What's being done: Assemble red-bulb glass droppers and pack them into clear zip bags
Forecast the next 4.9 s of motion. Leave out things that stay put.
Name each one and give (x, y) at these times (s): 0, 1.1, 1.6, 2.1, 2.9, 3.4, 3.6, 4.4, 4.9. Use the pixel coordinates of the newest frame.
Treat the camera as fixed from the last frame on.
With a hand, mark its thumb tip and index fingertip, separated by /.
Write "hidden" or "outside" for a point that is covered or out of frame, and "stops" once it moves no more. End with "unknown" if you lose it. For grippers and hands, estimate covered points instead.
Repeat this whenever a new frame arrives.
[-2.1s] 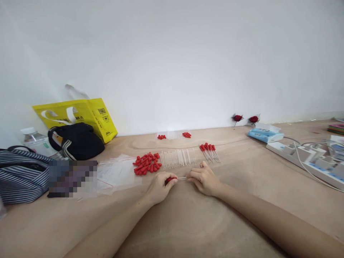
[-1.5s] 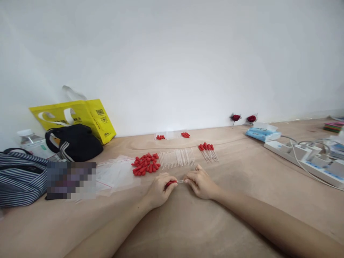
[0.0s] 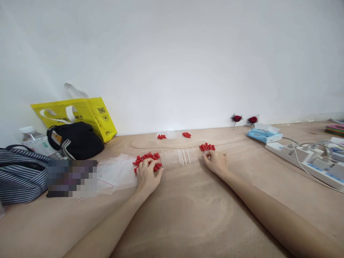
red rubber bulb: hidden (153, 166) (173, 178) (172, 177) (170, 179) (171, 182) (171, 183) (179, 168) hidden
clear glass dropper tube: hidden (190, 161) (188, 172) (184, 174) (182, 178) (183, 180) (183, 180) (188, 171) (216, 154)
left hand: (161, 169)/(160, 164) (157, 164)/(154, 165) (173, 181)/(176, 177) (175, 178)/(178, 178) (175, 179)/(176, 182) (177, 182)/(178, 186) (178, 183)/(178, 187) (174, 179)/(174, 168) (167, 175)/(168, 168)
right hand: (204, 155)/(206, 158) (194, 164)/(195, 166) (195, 175)/(192, 176) (191, 178)/(188, 178) (191, 181)/(185, 182) (192, 179)/(186, 181) (190, 180)/(187, 183) (195, 173)/(192, 174) (218, 154)/(217, 155)

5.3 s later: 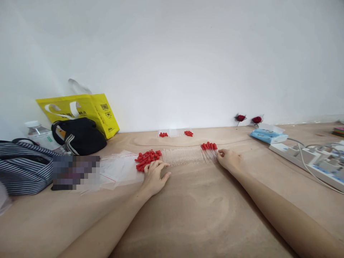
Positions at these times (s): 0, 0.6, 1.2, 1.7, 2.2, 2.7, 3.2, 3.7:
left hand: (168, 173)/(169, 168) (163, 168)/(158, 164) (158, 163)/(154, 165) (173, 180)/(174, 177) (175, 178)/(176, 178) (175, 174)/(177, 176) (177, 180)/(178, 183) (180, 182)/(180, 186)
right hand: (219, 154)/(218, 153) (205, 156)/(206, 158) (201, 157)/(202, 158) (196, 180)/(195, 178) (196, 174)/(195, 176) (192, 178)/(191, 180) (193, 178)/(190, 181) (191, 180)/(189, 184)

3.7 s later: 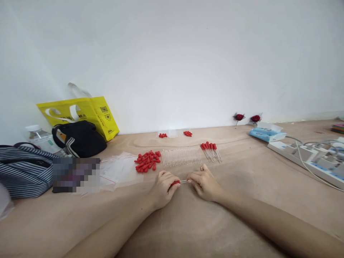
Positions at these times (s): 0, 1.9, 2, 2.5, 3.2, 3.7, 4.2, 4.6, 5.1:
red rubber bulb: hidden (153, 166) (152, 166) (173, 180) (172, 174) (170, 178) (172, 184) (173, 185) (176, 178)
clear glass dropper tube: hidden hidden hidden (186, 173) (185, 173) (183, 179) (184, 181) (184, 182) (184, 179)
left hand: (179, 183)/(180, 187) (156, 167)/(152, 169) (156, 166)/(154, 167) (174, 183)/(176, 177) (174, 175)/(177, 176) (175, 178)/(177, 181) (177, 183)/(178, 186) (179, 184)/(179, 188) (175, 178)/(178, 173)
right hand: (190, 180)/(188, 184) (200, 155)/(201, 156) (200, 153)/(202, 156) (196, 174)/(194, 176) (195, 175)/(190, 176) (191, 182)/(187, 184) (192, 181)/(190, 185) (189, 181)/(190, 187) (190, 179)/(191, 181)

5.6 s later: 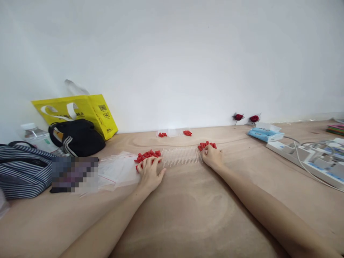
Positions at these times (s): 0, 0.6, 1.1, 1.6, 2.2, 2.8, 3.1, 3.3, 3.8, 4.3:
red rubber bulb: hidden hidden (167, 164) (172, 178) (173, 175) (174, 175) (174, 177) (175, 179) (176, 182) (179, 163)
clear glass dropper tube: hidden hidden hidden (190, 175) (189, 173) (184, 176) (183, 177) (184, 179) (184, 181) (188, 167)
left hand: (163, 168)/(162, 160) (156, 162)/(160, 159) (166, 166)/(170, 166) (170, 185)/(173, 181) (175, 177)/(175, 178) (175, 176)/(178, 178) (176, 178)/(178, 181) (177, 179)/(179, 183) (179, 182)/(181, 185) (172, 173)/(173, 162)
right hand: (205, 152)/(205, 151) (202, 155)/(202, 156) (200, 157)/(201, 157) (197, 175)/(198, 176) (195, 173)/(194, 176) (191, 178)/(188, 180) (193, 179)/(187, 181) (192, 180)/(188, 182) (190, 181)/(187, 184) (195, 170)/(191, 169)

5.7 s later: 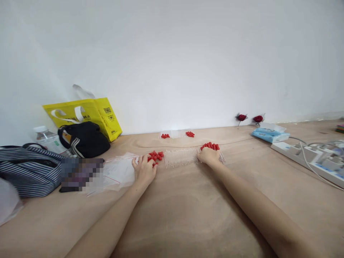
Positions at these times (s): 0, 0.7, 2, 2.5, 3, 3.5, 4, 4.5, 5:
red rubber bulb: hidden (176, 179) (176, 181) (178, 185) (179, 181) (200, 148) hidden hidden hidden
clear glass dropper tube: hidden (193, 171) (186, 180) (186, 183) (188, 182) hidden hidden hidden hidden
left hand: (155, 164)/(155, 166) (176, 179)/(180, 175) (179, 181)/(182, 184) (182, 184)/(184, 186) (183, 185)/(183, 181) (167, 172)/(163, 161) (156, 167)/(153, 164) (158, 162)/(159, 164) (181, 179)/(182, 177)
right hand: (200, 154)/(201, 157) (198, 174)/(191, 172) (197, 180)/(190, 182) (194, 183)/(189, 185) (192, 183)/(191, 183) (202, 151)/(203, 153) (200, 153)/(202, 156) (202, 153)/(201, 155) (200, 177)/(203, 179)

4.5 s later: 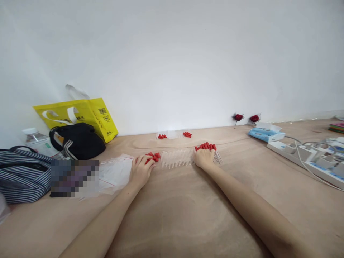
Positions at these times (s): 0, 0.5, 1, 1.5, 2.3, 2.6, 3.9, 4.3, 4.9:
red rubber bulb: hidden (172, 180) (171, 178) (172, 176) (173, 173) (172, 177) (172, 181) (180, 158) hidden
clear glass dropper tube: hidden (190, 178) (189, 179) (186, 169) (182, 174) (181, 178) (183, 179) (190, 164) hidden
left hand: (154, 164)/(156, 166) (177, 181)/(178, 178) (174, 178)/(176, 180) (175, 177)/(178, 178) (175, 175)/(178, 176) (176, 178)/(177, 180) (178, 182)/(177, 184) (170, 175)/(169, 164) (156, 168)/(154, 165)
right hand: (199, 153)/(199, 156) (197, 178)/(200, 180) (196, 177)/(195, 178) (193, 171)/(189, 168) (190, 179)/(184, 178) (189, 181)/(182, 179) (189, 178)/(185, 179) (196, 168)/(193, 169) (202, 156)/(203, 154)

